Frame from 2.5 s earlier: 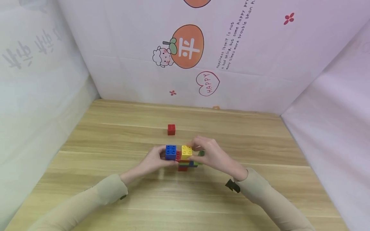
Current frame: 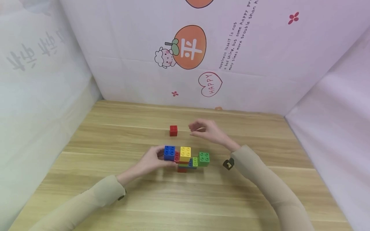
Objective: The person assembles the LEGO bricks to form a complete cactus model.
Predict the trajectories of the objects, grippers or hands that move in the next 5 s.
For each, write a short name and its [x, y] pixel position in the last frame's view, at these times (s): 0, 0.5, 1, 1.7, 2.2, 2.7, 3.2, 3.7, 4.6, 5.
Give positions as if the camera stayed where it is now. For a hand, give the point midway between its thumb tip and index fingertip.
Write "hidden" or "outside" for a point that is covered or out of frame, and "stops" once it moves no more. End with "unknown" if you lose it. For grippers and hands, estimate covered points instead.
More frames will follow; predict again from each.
red square LEGO brick: [173, 131] [173, 131] [173, 131] [172, 130] [177, 128] [180, 127] [183, 131] [186, 141] [185, 147] [184, 148]
right hand: [193, 131] [189, 129] [181, 127] [178, 130] [183, 128] [187, 127] [192, 131] [193, 142] [191, 148] [191, 148]

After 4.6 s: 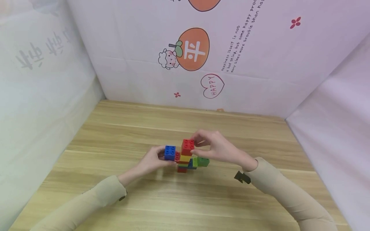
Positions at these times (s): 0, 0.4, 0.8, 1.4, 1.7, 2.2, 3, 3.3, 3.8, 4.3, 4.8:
right hand: [194, 148] [193, 148] [193, 150] [194, 150] [193, 149] [193, 150] [193, 149] [193, 149] [200, 149] [208, 160] [210, 160]

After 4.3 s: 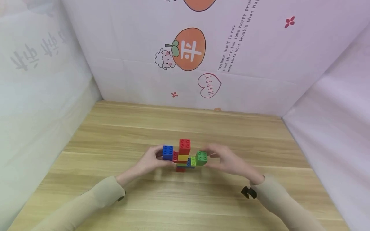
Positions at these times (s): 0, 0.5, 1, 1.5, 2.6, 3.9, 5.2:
red square LEGO brick: [184, 146] [184, 146] [185, 146] [185, 143] [184, 126] [183, 126] [181, 130]
multicolored LEGO cactus model: [183, 161] [183, 161] [183, 161] [183, 160] [183, 148] stops
left hand: [177, 157] [173, 156] [171, 157] [173, 155] [174, 140] [175, 140] [173, 143]
right hand: [206, 159] [207, 159] [208, 159] [207, 158] [206, 143] [203, 141] [202, 143]

